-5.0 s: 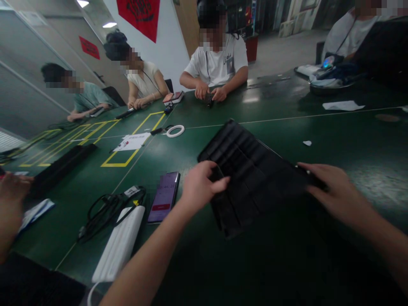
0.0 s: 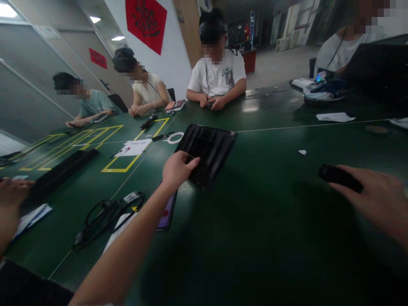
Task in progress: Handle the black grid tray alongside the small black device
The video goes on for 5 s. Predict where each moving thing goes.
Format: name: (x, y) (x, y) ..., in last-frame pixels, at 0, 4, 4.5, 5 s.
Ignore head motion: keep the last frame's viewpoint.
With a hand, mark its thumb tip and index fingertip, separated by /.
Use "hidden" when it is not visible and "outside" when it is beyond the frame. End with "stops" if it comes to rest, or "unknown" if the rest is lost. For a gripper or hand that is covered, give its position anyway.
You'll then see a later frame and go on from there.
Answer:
black grid tray: (205, 155) (298, 230) (298, 229) (246, 179)
small black device: (340, 178) hidden hidden (310, 189)
left hand: (197, 160)/(189, 161) (253, 208)/(252, 212) (264, 218)/(254, 196) (228, 180)/(218, 171)

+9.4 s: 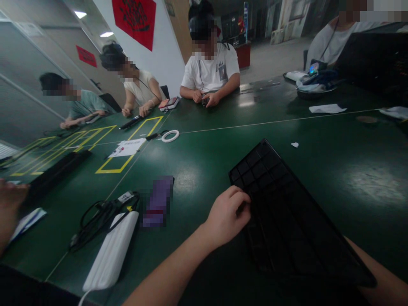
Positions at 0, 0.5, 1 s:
black grid tray: (291, 219) (290, 221) (217, 160)
left hand: (247, 206)/(253, 206) (260, 218)/(251, 190) (206, 167)/(198, 163)

